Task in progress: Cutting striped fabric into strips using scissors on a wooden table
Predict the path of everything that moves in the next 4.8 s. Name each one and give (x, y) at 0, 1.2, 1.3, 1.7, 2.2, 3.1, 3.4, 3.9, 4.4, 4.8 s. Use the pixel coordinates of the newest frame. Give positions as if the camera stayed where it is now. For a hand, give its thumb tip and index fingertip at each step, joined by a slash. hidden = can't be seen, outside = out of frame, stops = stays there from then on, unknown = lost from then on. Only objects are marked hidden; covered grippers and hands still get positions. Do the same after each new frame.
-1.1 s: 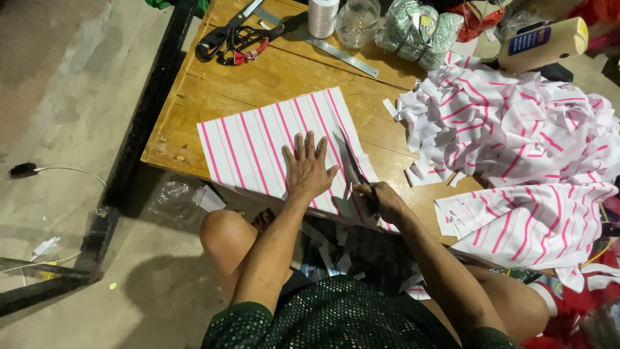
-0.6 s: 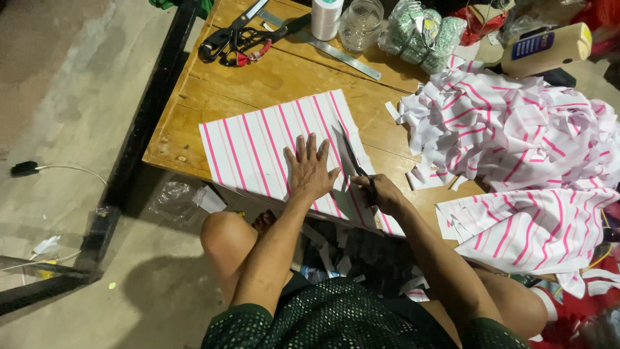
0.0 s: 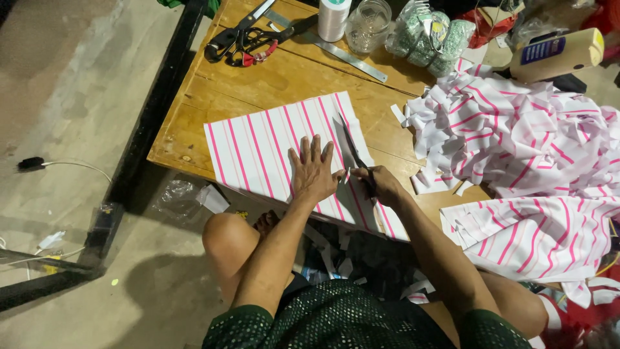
black tailor scissors: (359, 163) (353, 145) (353, 146) (351, 136) (349, 133) (335, 171) (322, 155) (302, 152) (326, 170) (337, 168)
pink-striped white fabric strip: (368, 160) (368, 160) (368, 160) (368, 160) (368, 160) (368, 160) (362, 157) (451, 134) hidden hidden
left hand: (343, 171)/(330, 143) (337, 176)/(330, 143) (338, 175)/(330, 143) (338, 173)/(330, 143) (341, 171)/(330, 144) (329, 152)/(324, 136) (363, 161)/(356, 146) (480, 102)/(477, 104) (378, 114)/(382, 104) (323, 162)/(308, 137)
right hand: (354, 169)/(363, 180) (344, 155)/(352, 166) (344, 154)/(351, 165) (346, 142)/(354, 153) (342, 140)/(348, 150) (344, 191)/(347, 187) (339, 187)/(342, 186) (322, 187)/(326, 190) (337, 185)/(339, 185) (346, 186)/(349, 183)

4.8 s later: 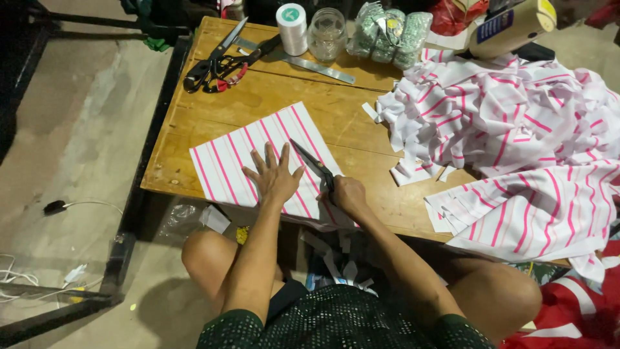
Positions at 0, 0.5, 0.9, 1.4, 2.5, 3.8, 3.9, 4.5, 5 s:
black tailor scissors: (323, 173) (346, 156) (354, 180) (393, 244) (381, 241) (370, 227) (370, 228) (363, 219) (357, 212)
pink-striped white fabric panel: (266, 171) (276, 152) (273, 142) (272, 139) (269, 138) (269, 143) (270, 143) (271, 146) (271, 150)
left hand: (301, 168)/(285, 146) (296, 133)/(283, 113) (291, 115)/(277, 96) (302, 140)/(290, 127) (338, 191)/(318, 167) (343, 203)/(321, 175) (343, 204)/(322, 177) (346, 212)/(326, 183) (347, 217)/(328, 188)
right hand: (334, 188)/(337, 185) (341, 176)/(353, 184) (352, 206)/(362, 211) (389, 265)/(404, 272) (378, 259)/(391, 265) (359, 245)/(374, 253) (357, 245)/(370, 254) (354, 240)/(366, 250) (349, 232)/(357, 241)

